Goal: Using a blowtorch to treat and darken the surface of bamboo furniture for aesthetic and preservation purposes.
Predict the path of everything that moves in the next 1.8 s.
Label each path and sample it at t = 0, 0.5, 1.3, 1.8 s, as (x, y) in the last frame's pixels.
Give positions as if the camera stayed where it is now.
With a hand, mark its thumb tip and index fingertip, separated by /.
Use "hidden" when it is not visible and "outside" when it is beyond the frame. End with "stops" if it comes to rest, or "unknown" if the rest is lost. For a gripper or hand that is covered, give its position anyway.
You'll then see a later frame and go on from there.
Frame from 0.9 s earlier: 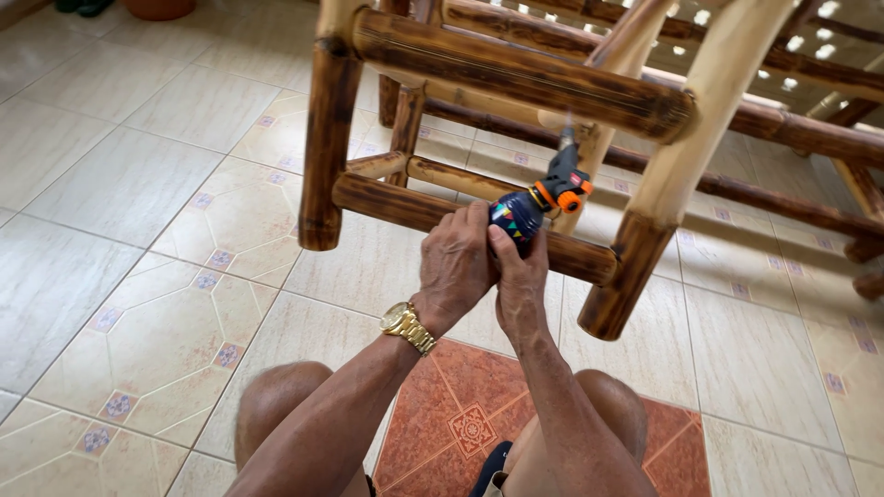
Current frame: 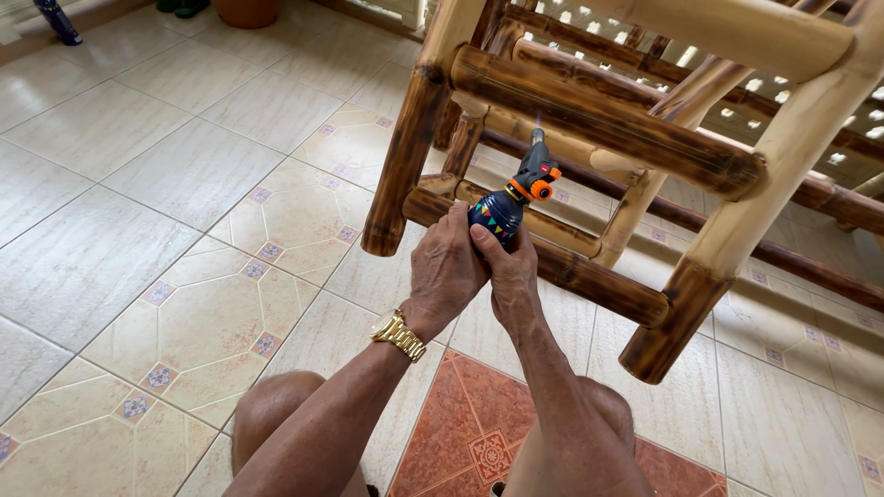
blowtorch with dark blue gas canister: (501, 214) (503, 120) (497, 126) (473, 117)
left hand: (488, 240)/(469, 218) (508, 162)/(473, 126) (492, 168)/(471, 99) (470, 162)/(447, 96)
right hand: (479, 230)/(488, 212) (535, 122)/(512, 119) (519, 125)/(470, 126) (489, 120)/(445, 127)

